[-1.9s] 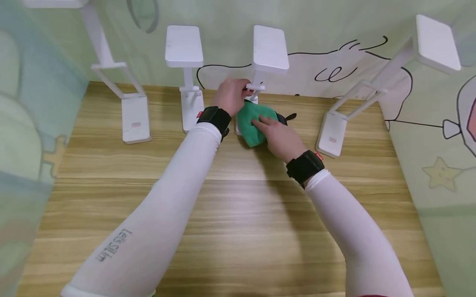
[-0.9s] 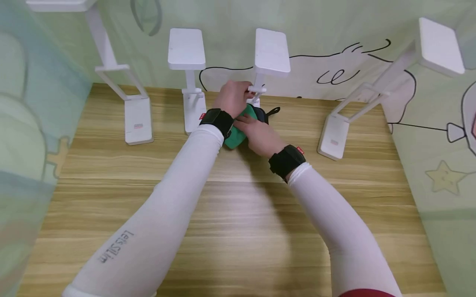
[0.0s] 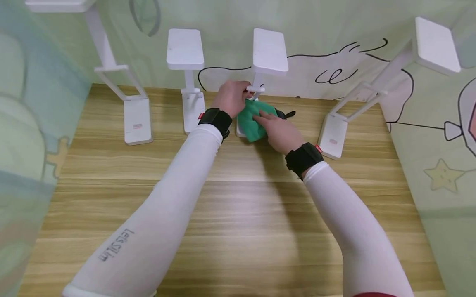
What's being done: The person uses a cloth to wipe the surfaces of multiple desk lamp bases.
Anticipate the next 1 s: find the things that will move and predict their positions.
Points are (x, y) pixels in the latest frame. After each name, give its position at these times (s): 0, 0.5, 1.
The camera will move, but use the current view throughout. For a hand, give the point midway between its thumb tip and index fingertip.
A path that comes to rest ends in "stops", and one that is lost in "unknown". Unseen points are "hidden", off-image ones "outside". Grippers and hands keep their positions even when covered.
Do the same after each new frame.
green cleaning cloth with black trim: (254, 120) (253, 133) hidden
right hand: (266, 123) (263, 138) unknown

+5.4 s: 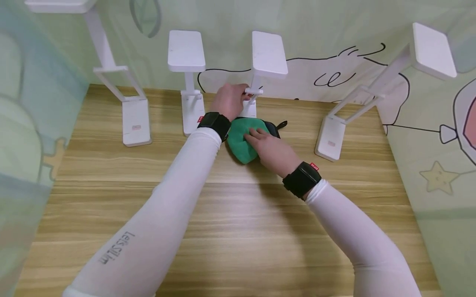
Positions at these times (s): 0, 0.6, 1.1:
green cleaning cloth with black trim: (246, 138) (236, 134) hidden
right hand: (257, 141) (244, 131) unknown

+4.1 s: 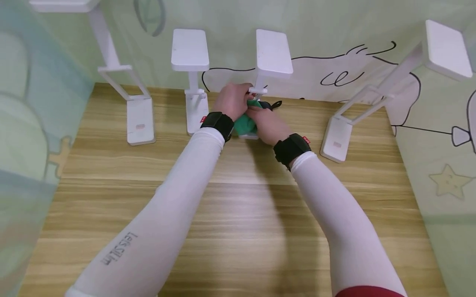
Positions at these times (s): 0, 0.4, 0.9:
right hand: (253, 118) (265, 121) unknown

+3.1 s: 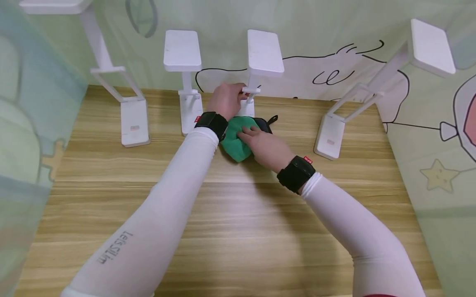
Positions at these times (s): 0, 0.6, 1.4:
green cleaning cloth with black trim: (239, 137) (234, 131) (242, 122)
right hand: (251, 139) (239, 128) (250, 120)

